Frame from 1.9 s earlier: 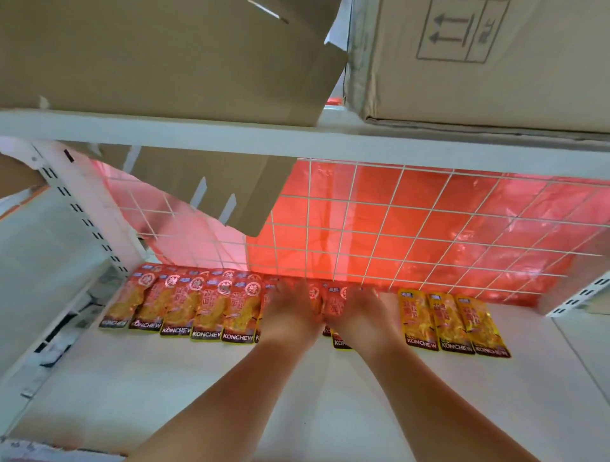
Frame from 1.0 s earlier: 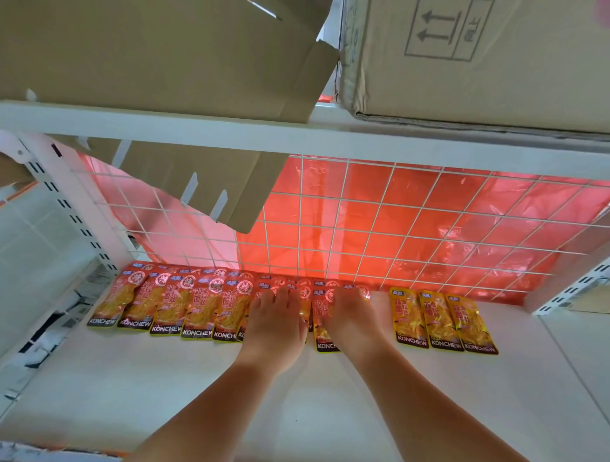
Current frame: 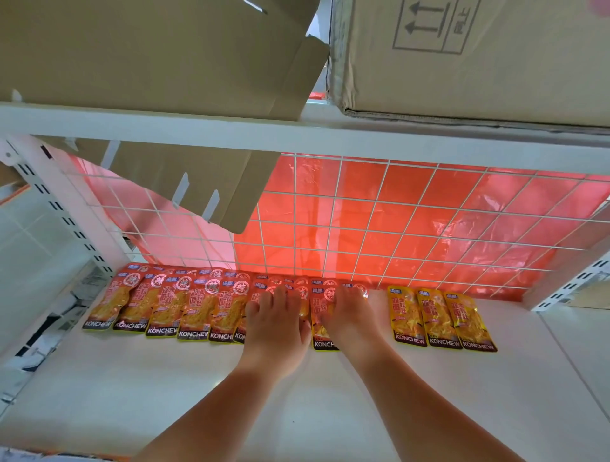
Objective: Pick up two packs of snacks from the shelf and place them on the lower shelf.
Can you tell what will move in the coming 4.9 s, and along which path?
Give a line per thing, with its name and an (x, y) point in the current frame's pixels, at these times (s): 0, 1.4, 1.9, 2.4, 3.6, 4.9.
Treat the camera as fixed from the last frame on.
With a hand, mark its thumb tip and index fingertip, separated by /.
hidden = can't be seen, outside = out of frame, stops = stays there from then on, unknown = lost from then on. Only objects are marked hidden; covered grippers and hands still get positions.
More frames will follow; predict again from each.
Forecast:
left hand: (303, 326)/(292, 303) (308, 300)/(313, 283) outside unknown
right hand: (325, 309)/(331, 295) (347, 294)/(351, 292) outside unknown

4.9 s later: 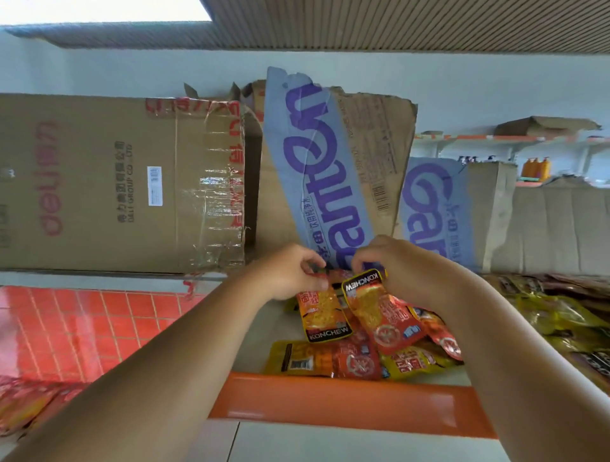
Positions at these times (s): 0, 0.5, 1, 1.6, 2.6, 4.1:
red and orange snack pack: (322, 312) (302, 305) (280, 322) (269, 326) (263, 302) (63, 284)
red and orange snack pack: (381, 312) (364, 310) (345, 308) (350, 319) (327, 290) (114, 276)
left hand: (330, 285)/(327, 269) (320, 279)/(318, 271) (318, 297)/(311, 279) (310, 323)/(283, 303) (290, 308)/(279, 285) (74, 315)/(51, 305)

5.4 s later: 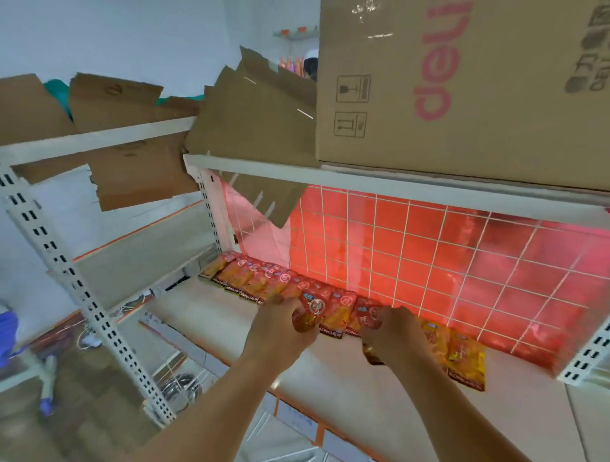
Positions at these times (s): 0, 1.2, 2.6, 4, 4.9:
red and orange snack pack: (309, 312) (301, 268) (202, 248) (199, 247) (193, 247)
red and orange snack pack: (370, 322) (344, 292) (241, 267) (237, 262) (235, 262)
left hand: (321, 326)/(303, 323) (322, 304)/(314, 293) (223, 273)/(217, 266) (222, 272)/(214, 263) (341, 277)/(352, 262)
right hand: (365, 327)/(378, 336) (346, 307)/(367, 306) (254, 273)/(265, 276) (259, 270)/(268, 274) (359, 281)/(374, 272)

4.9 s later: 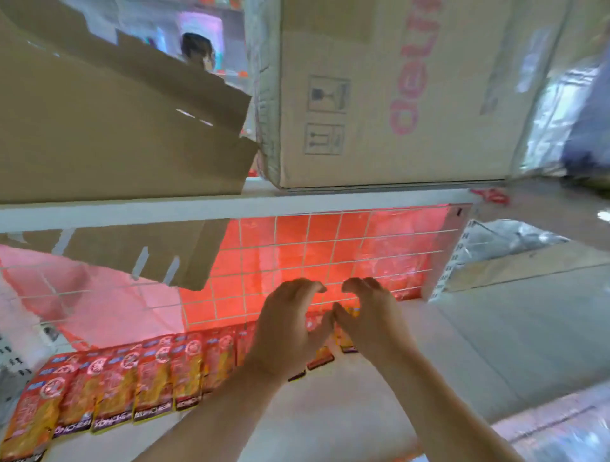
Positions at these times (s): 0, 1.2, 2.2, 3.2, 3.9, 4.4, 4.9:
left hand: (329, 315)/(325, 292) outside outside outside outside outside outside
right hand: (335, 307)/(340, 291) outside outside outside outside outside outside

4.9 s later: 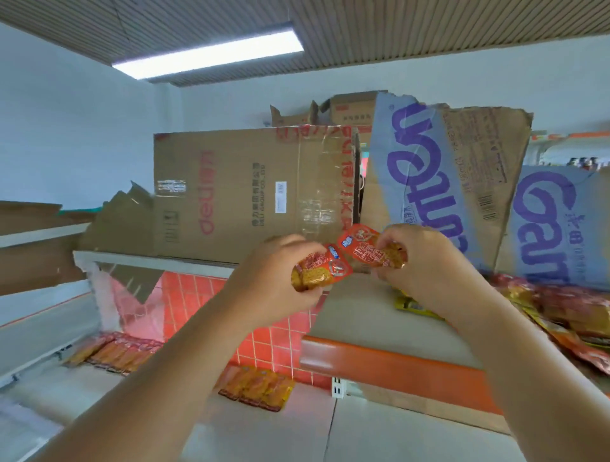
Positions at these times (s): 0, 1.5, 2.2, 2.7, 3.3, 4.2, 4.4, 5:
red and orange snack pack: (321, 269) (52, 328) (81, 341) (86, 339) (83, 334) stops
red and orange snack pack: (371, 248) (107, 332) (118, 349) (112, 351) (108, 349) (107, 357) stops
left hand: (319, 289)/(325, 251) (62, 344)/(63, 325) (87, 354)/(89, 346) (97, 357)/(98, 349) (98, 352)/(103, 350) stops
right hand: (374, 274)/(376, 252) (94, 343)/(114, 330) (109, 360)/(123, 351) (102, 353)/(122, 351) (101, 350)/(120, 347) (106, 354)/(122, 349) stops

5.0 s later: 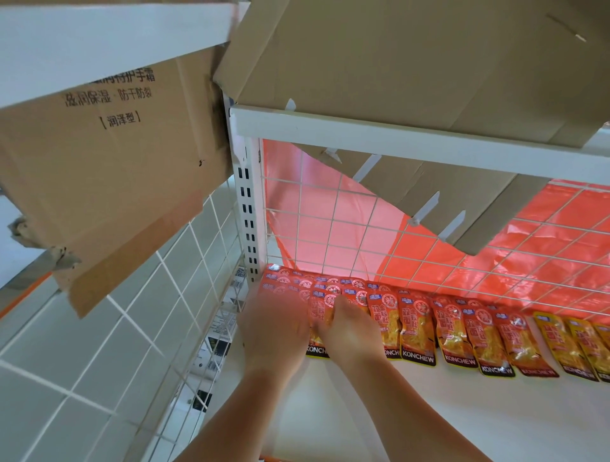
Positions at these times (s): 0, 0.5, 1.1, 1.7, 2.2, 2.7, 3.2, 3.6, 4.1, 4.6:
red and orange snack pack: (284, 300) (288, 309) (334, 347) hidden hidden hidden hidden hidden hidden hidden
left hand: (301, 311)/(291, 300) (296, 310)/(290, 300) (530, 340)/(518, 307) unknown
right hand: (313, 315)/(332, 310) (330, 309)/(342, 303) (554, 340)/(557, 317) unknown

